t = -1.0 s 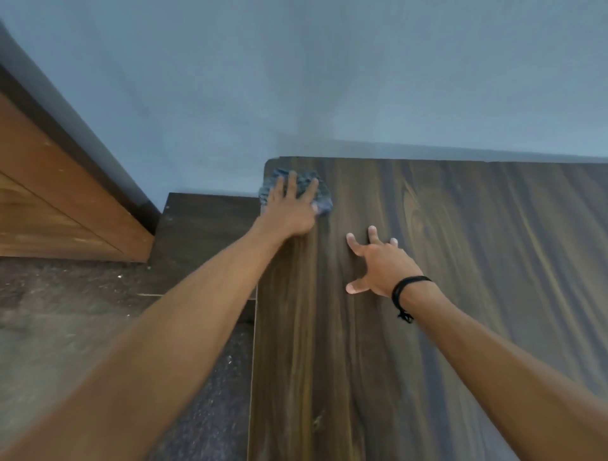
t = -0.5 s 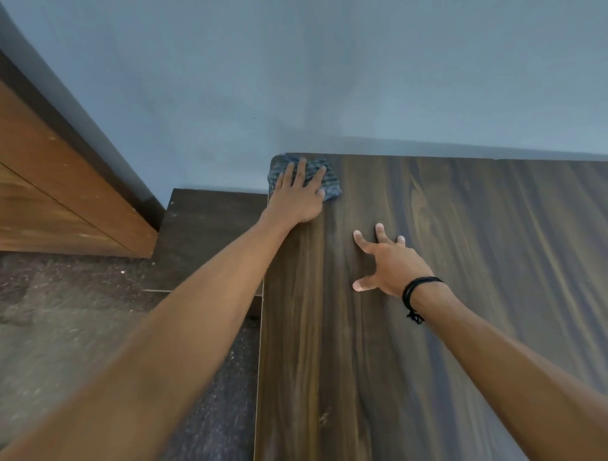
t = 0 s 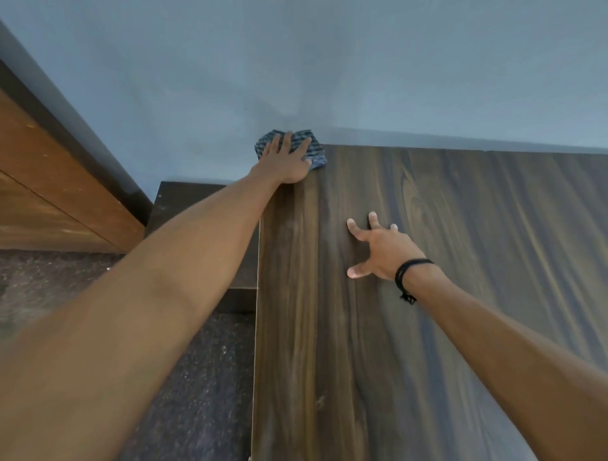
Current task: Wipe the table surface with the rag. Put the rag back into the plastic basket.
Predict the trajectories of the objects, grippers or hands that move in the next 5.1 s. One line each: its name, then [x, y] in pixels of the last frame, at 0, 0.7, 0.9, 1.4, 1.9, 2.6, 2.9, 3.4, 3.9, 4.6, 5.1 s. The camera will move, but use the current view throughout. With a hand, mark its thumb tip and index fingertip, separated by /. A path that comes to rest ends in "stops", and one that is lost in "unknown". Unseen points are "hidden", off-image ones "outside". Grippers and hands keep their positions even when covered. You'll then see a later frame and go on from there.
blue checkered rag: [291, 150] [296, 301] [300, 316] [288, 402] outside outside outside outside [367, 460] hidden hidden
left hand: [309, 160]/[305, 139] [316, 317]/[315, 279] [324, 335]/[322, 297] [312, 425]/[309, 375] outside/[310, 458] outside outside/[326, 429] outside/[282, 456] outside/[329, 396] unknown
right hand: [349, 275]/[349, 218] [368, 324]/[361, 270] [374, 375]/[369, 300] [374, 375]/[376, 315] [378, 419]/[379, 359] [378, 415]/[379, 362] [375, 409]/[375, 356] outside outside unknown

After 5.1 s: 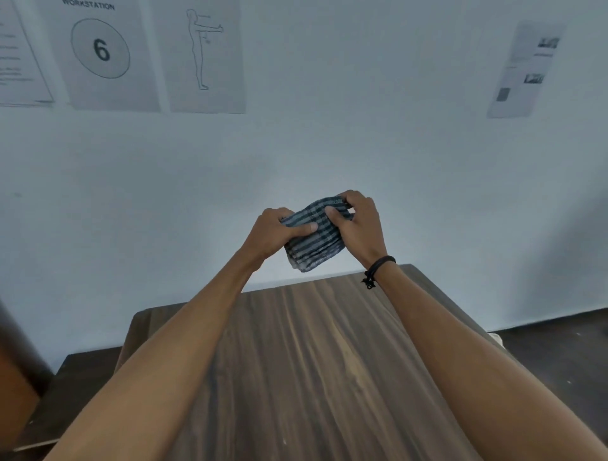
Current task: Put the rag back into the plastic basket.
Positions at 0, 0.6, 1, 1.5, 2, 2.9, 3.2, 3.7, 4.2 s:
blue checkered rag: [315, 232] [344, 219] [352, 225] [403, 235] [422, 240] [497, 249] [506, 240] [525, 241] [535, 238]
left hand: [318, 226]/[305, 229] [321, 209]/[338, 214] [343, 226]/[352, 221] [395, 222]/[405, 224] [415, 218]/[413, 227] [487, 240]/[479, 238] [486, 238]/[481, 235] [505, 237]/[502, 239] [520, 252]/[519, 243]
right hand: [330, 207]/[332, 208] [362, 195]/[364, 195] [367, 206]/[376, 208] [412, 212]/[414, 213] [434, 218]/[433, 219] [500, 230]/[498, 231] [517, 224]/[517, 222] [535, 223]/[534, 220] [543, 221]/[540, 220]

